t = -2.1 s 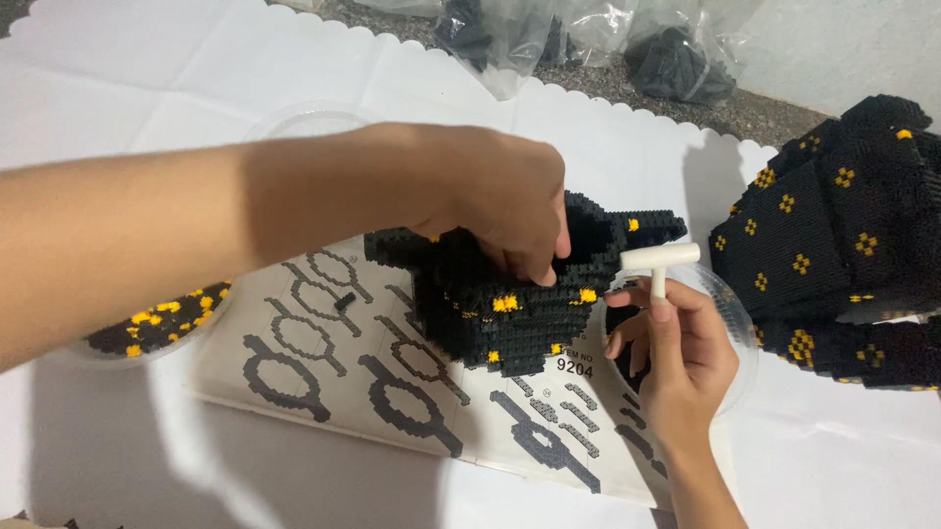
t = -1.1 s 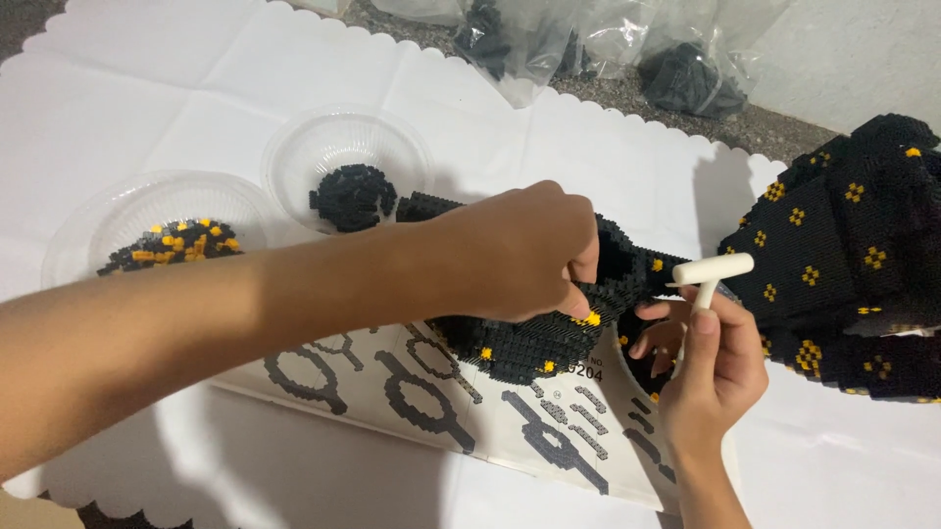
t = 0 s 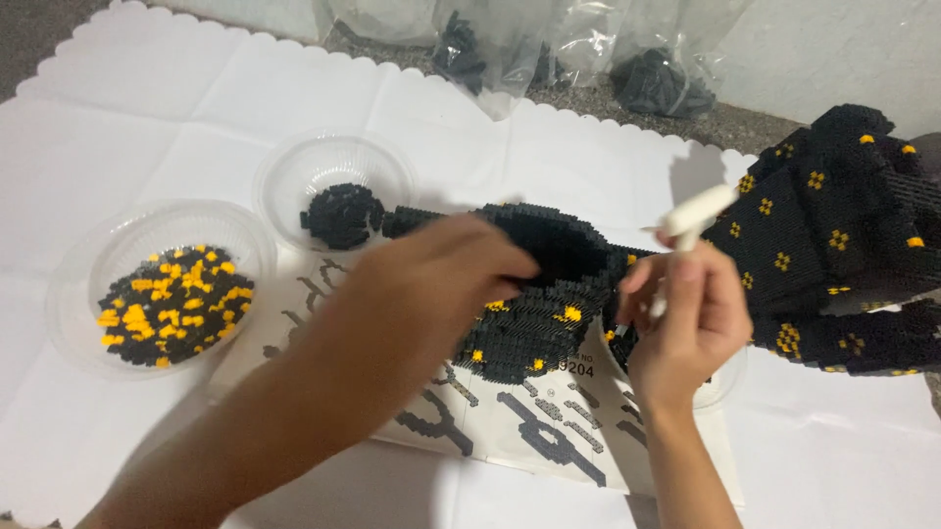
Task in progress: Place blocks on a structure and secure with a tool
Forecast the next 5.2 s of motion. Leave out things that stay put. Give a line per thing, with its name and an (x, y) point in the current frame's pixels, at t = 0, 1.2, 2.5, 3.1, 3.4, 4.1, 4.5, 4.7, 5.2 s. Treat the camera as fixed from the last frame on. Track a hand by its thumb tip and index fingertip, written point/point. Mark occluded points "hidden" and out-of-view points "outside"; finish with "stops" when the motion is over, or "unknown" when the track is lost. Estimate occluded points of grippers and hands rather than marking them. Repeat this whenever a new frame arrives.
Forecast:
small white plastic mallet: (692, 225) (642, 270) (641, 254) (688, 254) (657, 255) (604, 266) (568, 272) (604, 260) (569, 267)
left hand: (515, 287)/(530, 268) (545, 284)/(547, 289) (522, 289)/(531, 301) (514, 268)/(532, 266) (497, 283)/(533, 258) (505, 288)/(538, 261) (517, 293)/(531, 276) stops
right hand: (688, 256)/(660, 248) (652, 301)/(617, 280) (641, 287)/(622, 272) (706, 294)/(712, 255) (697, 301)/(669, 311) (660, 322)/(628, 315) (645, 319)/(619, 300) (649, 314)/(635, 285) (628, 318)/(600, 279)

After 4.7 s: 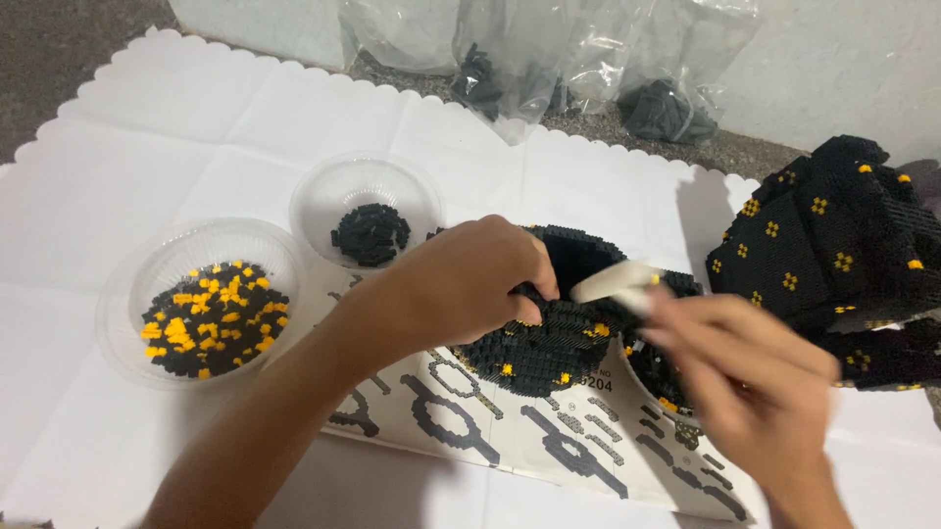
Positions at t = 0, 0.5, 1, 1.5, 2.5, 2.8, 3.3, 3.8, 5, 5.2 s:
small white plastic mallet: (619, 285) (585, 291) (773, 253) (711, 271) (659, 283) (659, 284) (662, 286) (665, 287) (657, 325) (679, 320)
left hand: (538, 317)/(545, 305) (534, 318)/(546, 306) (530, 315)/(575, 288) (533, 328)/(573, 306) (544, 300)/(542, 316) (540, 305)/(535, 319) (377, 201)/(364, 199) (321, 205)/(368, 198) (221, 288)/(258, 275) (235, 273)/(259, 261)
right hand: (663, 337)/(649, 309) (643, 340)/(616, 303) (769, 289)/(773, 265) (711, 312)/(713, 285) (651, 321)/(665, 296) (651, 322)/(667, 299) (653, 322)/(668, 300) (656, 327)/(670, 302) (642, 336)/(636, 329) (652, 330)/(645, 312)

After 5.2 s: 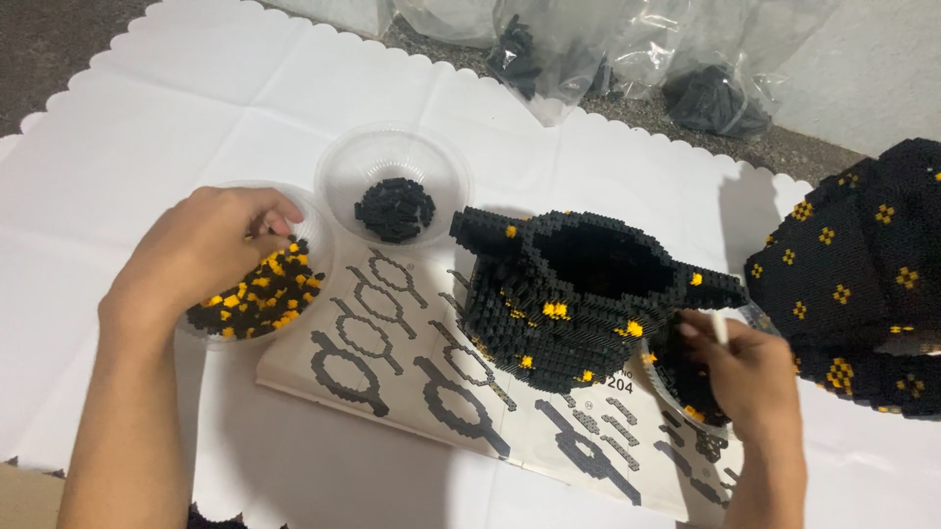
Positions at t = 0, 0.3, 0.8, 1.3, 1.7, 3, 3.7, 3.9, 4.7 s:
small white plastic mallet: (719, 326) (789, 284) (780, 286) (726, 326) (752, 304) (674, 321) (682, 317) (701, 318) (766, 286)
left hand: (269, 239)/(293, 229) (290, 203)/(295, 200) (293, 201)/(295, 202) (303, 197)/(309, 192) (319, 183)/(318, 174) (320, 186)/(319, 178) (323, 187)/(324, 180) (324, 184)/(324, 175) (635, 310)/(661, 303)
right hand: (688, 333)/(682, 314) (718, 322)/(722, 323) (716, 332)/(721, 311) (683, 342)/(687, 314) (698, 352)/(698, 315) (667, 323)/(668, 319) (661, 323)/(669, 317) (677, 323)/(685, 320) (663, 313)/(675, 297)

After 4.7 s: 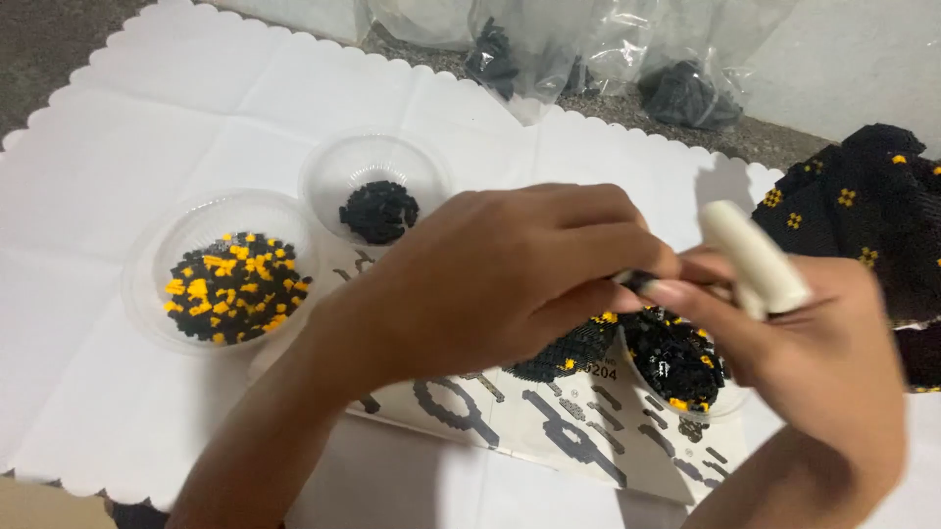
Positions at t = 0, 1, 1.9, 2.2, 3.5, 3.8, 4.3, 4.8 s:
small white plastic mallet: (751, 264) (712, 255) (652, 223) (613, 238) (607, 258) stops
left hand: (630, 290)/(654, 282) (552, 278)/(565, 293) (501, 242)/(513, 261) (498, 231)/(507, 256) (524, 259)/(527, 275) (518, 260)/(523, 275) (513, 261)/(512, 280) (510, 260)/(515, 281)
right hand: (656, 295)/(667, 280) (662, 294)/(632, 257) (605, 274)/(585, 275) (568, 293)/(559, 276) (584, 311)/(558, 272) (581, 313)/(561, 271) (584, 312)/(565, 264) (583, 313)/(564, 278)

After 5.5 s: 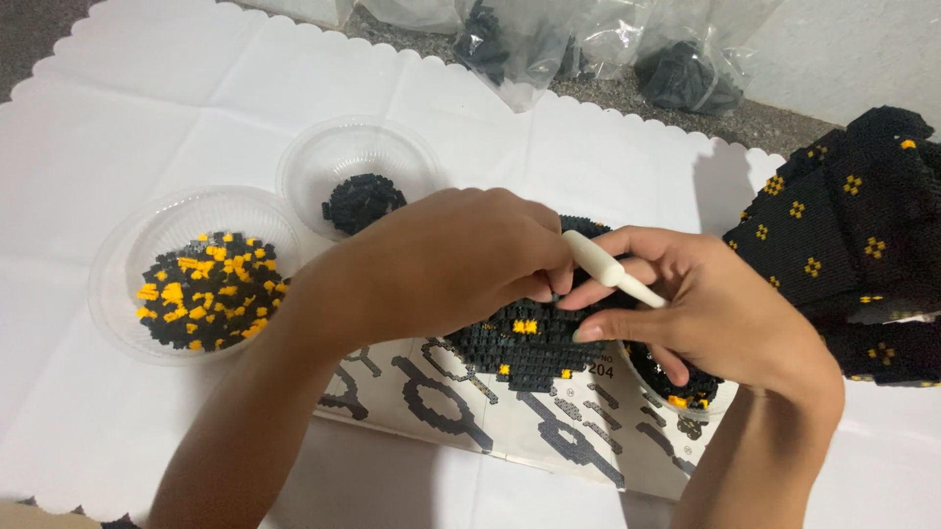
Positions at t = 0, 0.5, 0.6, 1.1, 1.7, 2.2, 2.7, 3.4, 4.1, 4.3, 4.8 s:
small white plastic mallet: (604, 267) (606, 269) (607, 269) (606, 269) (606, 266) (606, 247) (606, 247) (604, 248) (604, 243) (594, 239) (586, 242)
left hand: (540, 282)/(540, 301) (560, 309)/(545, 325) (556, 308)/(549, 324) (559, 306)/(548, 321) (560, 294)/(502, 312) (549, 284)/(546, 310) (557, 282)/(558, 290) (565, 286)/(562, 298) (527, 294)/(560, 281) (516, 287)/(560, 278) (537, 284)/(551, 282)
right hand: (577, 328)/(567, 298) (577, 335)/(576, 309) (575, 336)/(574, 310) (572, 337)/(572, 315) (573, 329)/(574, 312) (578, 308)/(572, 275) (578, 308)/(567, 266) (575, 310)/(564, 270) (570, 312)/(562, 262) (554, 309)/(551, 268) (552, 309)/(554, 277)

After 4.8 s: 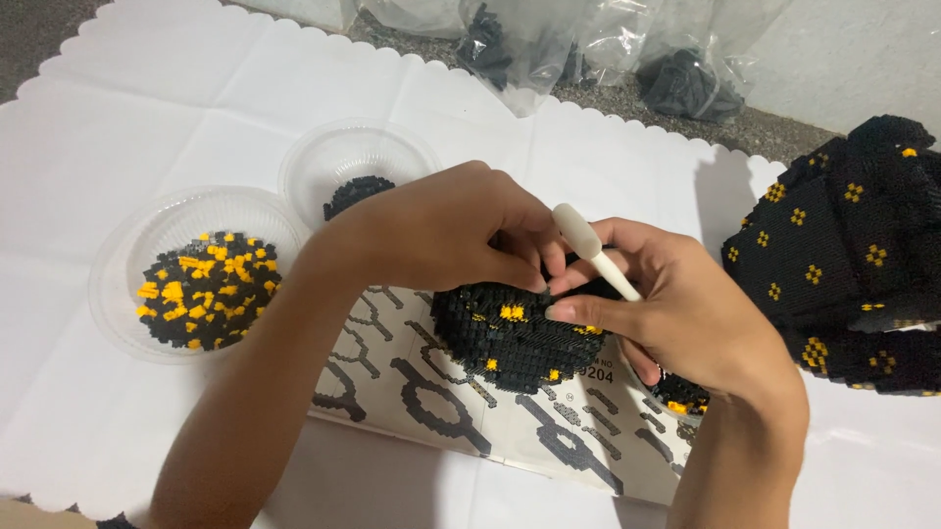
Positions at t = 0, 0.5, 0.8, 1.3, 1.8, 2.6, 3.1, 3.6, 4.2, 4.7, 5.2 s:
small white plastic mallet: (588, 244) (594, 245) (600, 238) (773, 203) (713, 241) (665, 243) (736, 238) (690, 213) (656, 195) (595, 243) (589, 236)
small black building block: hidden hidden hidden hidden hidden hidden hidden (612, 255) (571, 252) (537, 249) (531, 258)
left hand: (539, 285)/(553, 282) (532, 234)/(554, 227) (437, 140)/(448, 137) (359, 170)/(344, 182) (498, 254)/(482, 241) (503, 249)/(479, 236) (505, 234)/(495, 217) (616, 287)/(611, 249) (566, 270)/(581, 275) (547, 264)/(540, 251) (517, 254)/(526, 255)
right hand: (554, 310)/(556, 278) (566, 301)/(554, 265) (572, 294)/(549, 259) (730, 236)/(686, 284) (687, 305)/(700, 291) (659, 318)/(705, 299) (723, 288)/(716, 276) (610, 265)/(650, 222) (581, 262)/(595, 207) (569, 299)/(555, 270) (567, 303)/(548, 281)

